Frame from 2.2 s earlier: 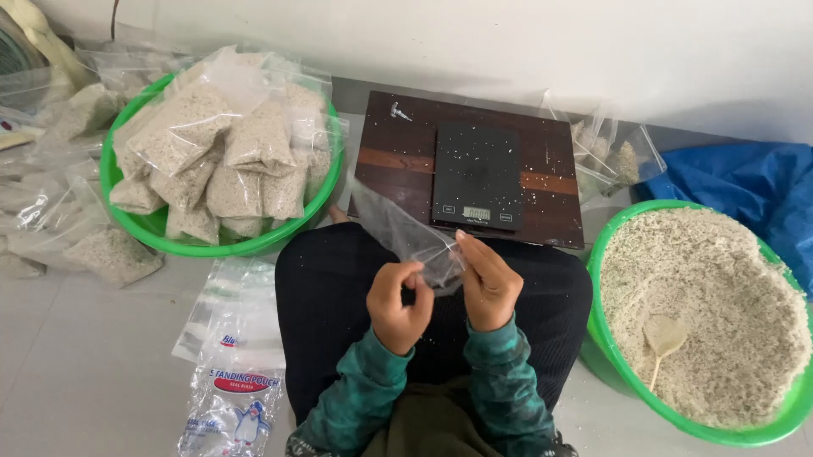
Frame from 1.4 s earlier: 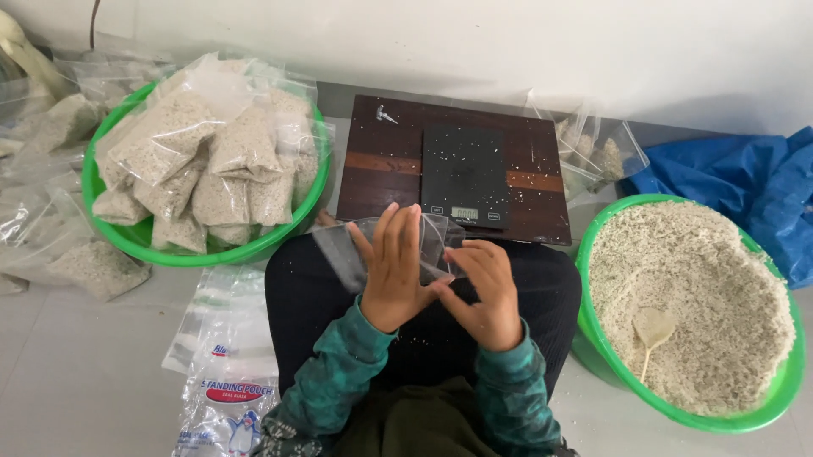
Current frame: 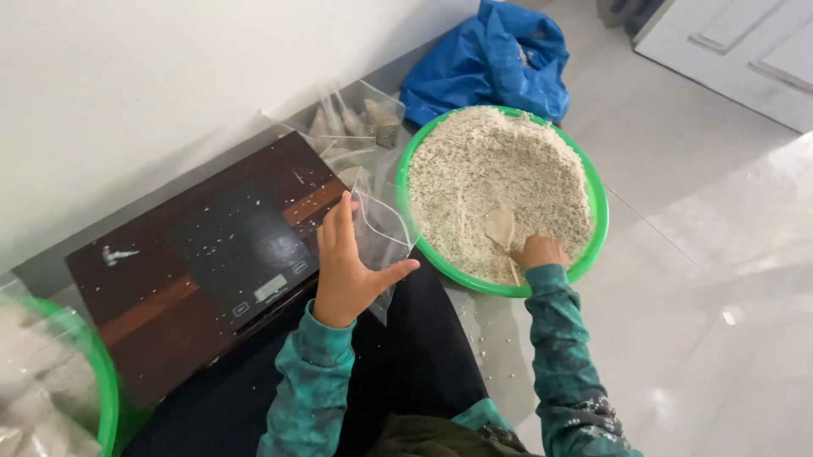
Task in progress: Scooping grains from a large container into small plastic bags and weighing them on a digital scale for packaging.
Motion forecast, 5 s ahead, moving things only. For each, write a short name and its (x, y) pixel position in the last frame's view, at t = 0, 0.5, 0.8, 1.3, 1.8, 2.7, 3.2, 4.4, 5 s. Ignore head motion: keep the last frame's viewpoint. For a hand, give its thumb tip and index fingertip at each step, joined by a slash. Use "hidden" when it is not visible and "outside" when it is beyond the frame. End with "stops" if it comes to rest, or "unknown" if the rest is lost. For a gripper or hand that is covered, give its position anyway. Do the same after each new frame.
clear plastic zip pouch: (381, 235) (415, 213) (440, 177) (485, 195) (496, 198) (487, 199) (482, 199) (490, 177) (496, 179)
cream plastic rice spoon: (502, 234) (507, 219) (506, 202) (518, 181) (551, 188) (500, 191) (498, 198) (579, 178) (533, 210)
left hand: (424, 267)/(349, 191) (459, 257)/(388, 167) (484, 186)/(415, 145) (502, 215)/(467, 166) (498, 224)/(479, 171) (501, 221)/(474, 170) (505, 213)/(457, 167) (491, 205)/(455, 166) (489, 210)/(462, 166)
right hand: (512, 252)/(533, 253) (524, 233)/(534, 234) (529, 208)/(530, 206) (548, 199)/(547, 200) (586, 198)/(587, 199) (524, 193)/(532, 198) (529, 198)/(519, 190) (608, 202)/(607, 192) (555, 223)/(562, 237)

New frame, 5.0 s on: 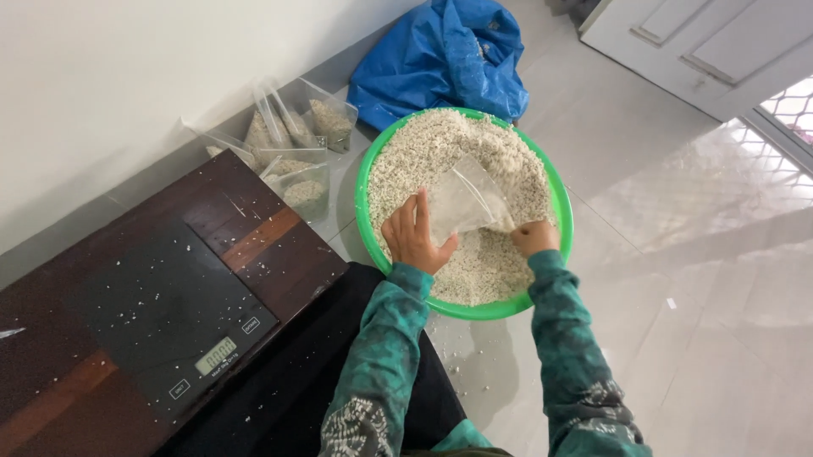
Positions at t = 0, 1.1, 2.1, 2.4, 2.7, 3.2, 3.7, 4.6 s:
clear plastic zip pouch: (461, 201) (473, 221) (456, 207) stops
cream plastic rice spoon: (495, 218) (512, 215) (533, 197) (477, 225) (497, 193) (523, 190) (501, 190) (506, 212)
left hand: (454, 232)/(425, 188) (459, 251)/(448, 204) (461, 233)/(425, 191) (459, 230)/(426, 188) (452, 235)/(426, 189) (455, 240)/(433, 194) (456, 238)/(429, 192) (467, 233)/(429, 189)
right hand: (518, 233)/(525, 247) (539, 226)/(539, 216) (555, 220)/(555, 212) (490, 230)/(495, 235) (516, 217)/(518, 215) (555, 211)/(559, 208) (536, 207)/(537, 204) (528, 235)/(529, 233)

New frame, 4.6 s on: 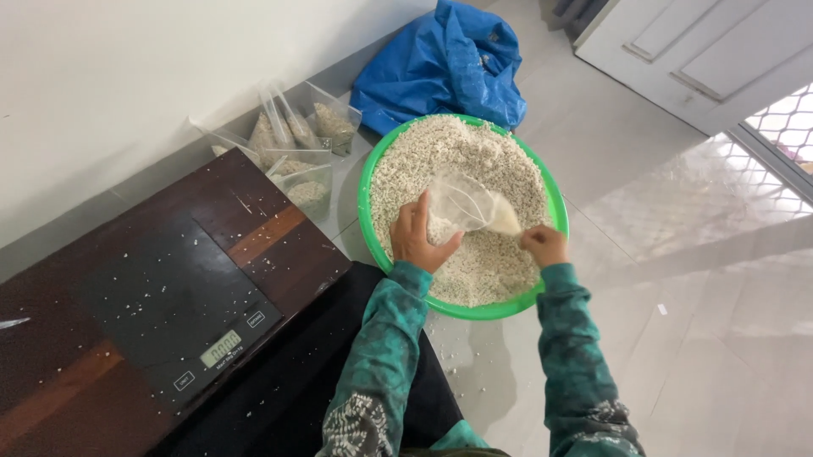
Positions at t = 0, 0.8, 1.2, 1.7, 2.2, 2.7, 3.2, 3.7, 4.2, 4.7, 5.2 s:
clear plastic zip pouch: (456, 208) (461, 210) (450, 212) (444, 209) (459, 222) (462, 218) (461, 222) (460, 227) (450, 220) (463, 222) (472, 217)
cream plastic rice spoon: (500, 216) (521, 190) (522, 218) (481, 228) (514, 198) (492, 246) (498, 253) stops
left hand: (463, 233)/(428, 190) (462, 239)/(437, 195) (462, 232)/(423, 193) (452, 227)/(415, 196) (463, 238)/(438, 199) (463, 236)/(438, 199) (464, 241)/(442, 202) (465, 242)/(440, 201) (443, 228)/(421, 203) (468, 247)/(419, 193) (459, 239)/(441, 208)
right hand: (521, 240)/(522, 238) (549, 220)/(553, 218) (545, 239)/(549, 240) (498, 246)/(501, 245) (536, 227)/(542, 223) (513, 243)/(513, 242) (475, 204)/(473, 200) (491, 214)/(492, 209) (437, 270)/(449, 230) (461, 242)/(456, 239) (456, 246)/(462, 228)

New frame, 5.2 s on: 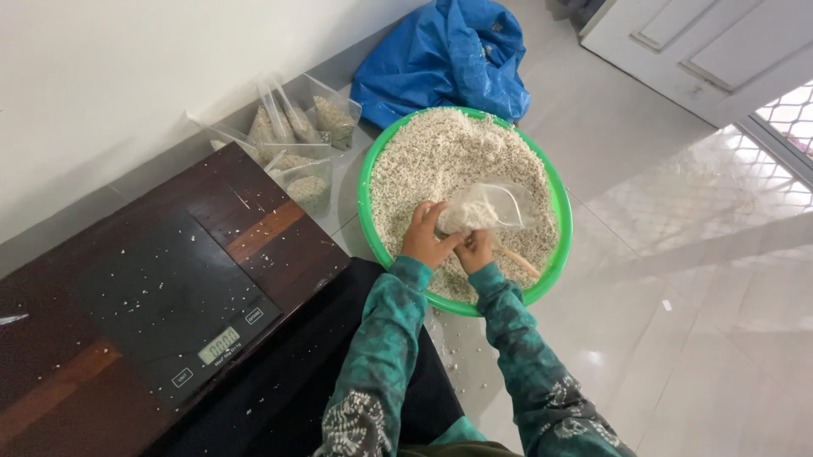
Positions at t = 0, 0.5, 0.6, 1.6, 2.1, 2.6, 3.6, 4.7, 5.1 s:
clear plastic zip pouch: (478, 211) (467, 199) (466, 198) (474, 201) (474, 202) (452, 204) (459, 204) stops
cream plastic rice spoon: (503, 251) (503, 251) (503, 251) (503, 251) (503, 251) (486, 246) (530, 182) (513, 194) (556, 176)
left hand: (463, 233)/(446, 201) (452, 216)/(439, 204) (446, 213)/(438, 202) (466, 240)/(448, 205) (458, 238)/(448, 204) (457, 233)/(421, 189) (455, 233)/(433, 193) (457, 233)/(435, 198) (454, 230)/(431, 209)
right hand: (460, 239)/(467, 222) (439, 236)/(472, 219) (444, 232)/(460, 220) (503, 218)/(478, 196) (486, 224)/(477, 209) (503, 247)/(516, 235) (554, 208)/(557, 202) (541, 200)/(546, 200) (588, 204)/(590, 203)

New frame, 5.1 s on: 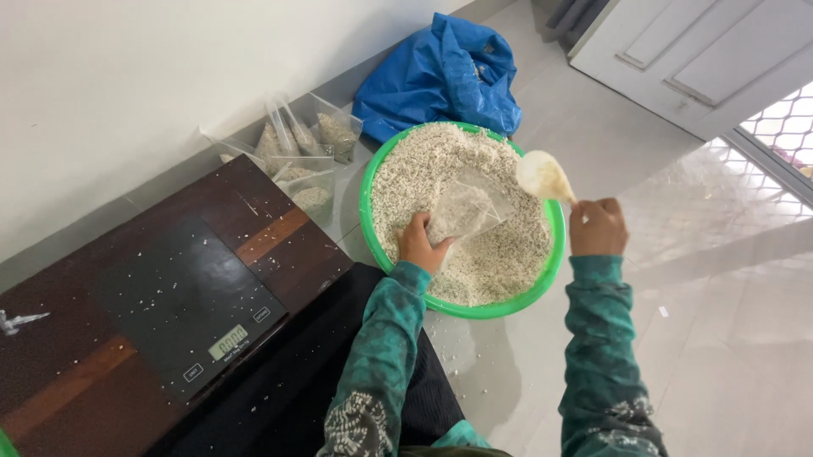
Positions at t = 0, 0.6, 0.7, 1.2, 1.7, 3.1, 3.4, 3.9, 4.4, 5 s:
clear plastic zip pouch: (462, 211) (453, 206) (454, 204) (457, 211) (457, 215) (468, 219) (470, 218) (446, 217) (228, 267) (120, 294)
cream plastic rice spoon: (546, 179) (484, 223) (501, 204) (516, 179) hidden (475, 256) stops
left hand: (453, 237)/(430, 217) (444, 228)/(421, 201) (444, 231)/(425, 203) (445, 235)/(428, 207) (453, 236)/(430, 209) (437, 249)/(434, 217) (446, 249)/(437, 218) (417, 253)/(404, 222) (220, 331)/(172, 312) (128, 356)/(80, 339)
right hand: (579, 207)/(581, 207) (512, 236)/(511, 246) (527, 226)/(529, 226) (544, 208)/(548, 204) (460, 262)/(471, 232) (442, 248)/(462, 221) (446, 243)/(466, 218) (428, 242)/(445, 213) (242, 290)/(245, 252) (141, 322)/(139, 268)

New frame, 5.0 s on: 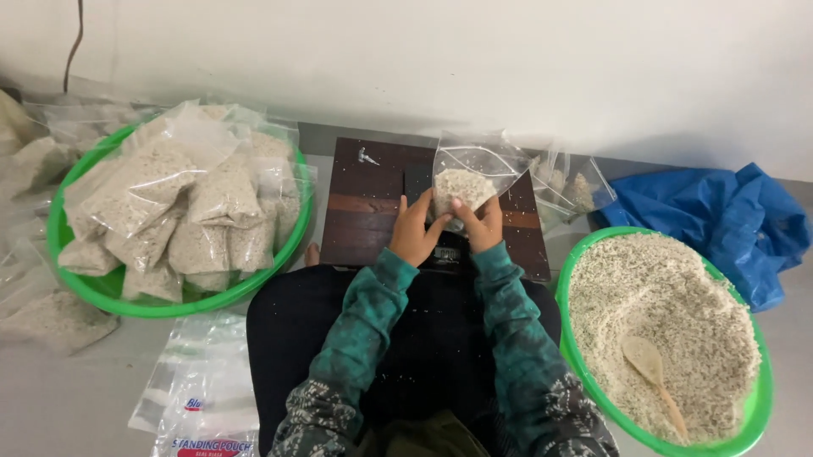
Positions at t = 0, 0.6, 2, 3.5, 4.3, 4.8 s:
clear plastic zip pouch: (467, 182) (463, 186) (523, 212) (656, 323) (661, 325) (654, 311)
cream plastic rice spoon: (649, 368) (649, 368) (649, 368) (774, 364) (737, 340) (704, 366)
left hand: (448, 214)/(435, 187) (437, 220)/(413, 182) (537, 251)/(502, 197) (619, 343)/(635, 293) (621, 344)/(640, 298) (630, 341)/(627, 286)
right hand: (455, 205)/(477, 177) (464, 216)/(488, 179) (531, 248)/(534, 233) (782, 421)/(788, 424) (760, 392)/(775, 397) (723, 412)/(722, 420)

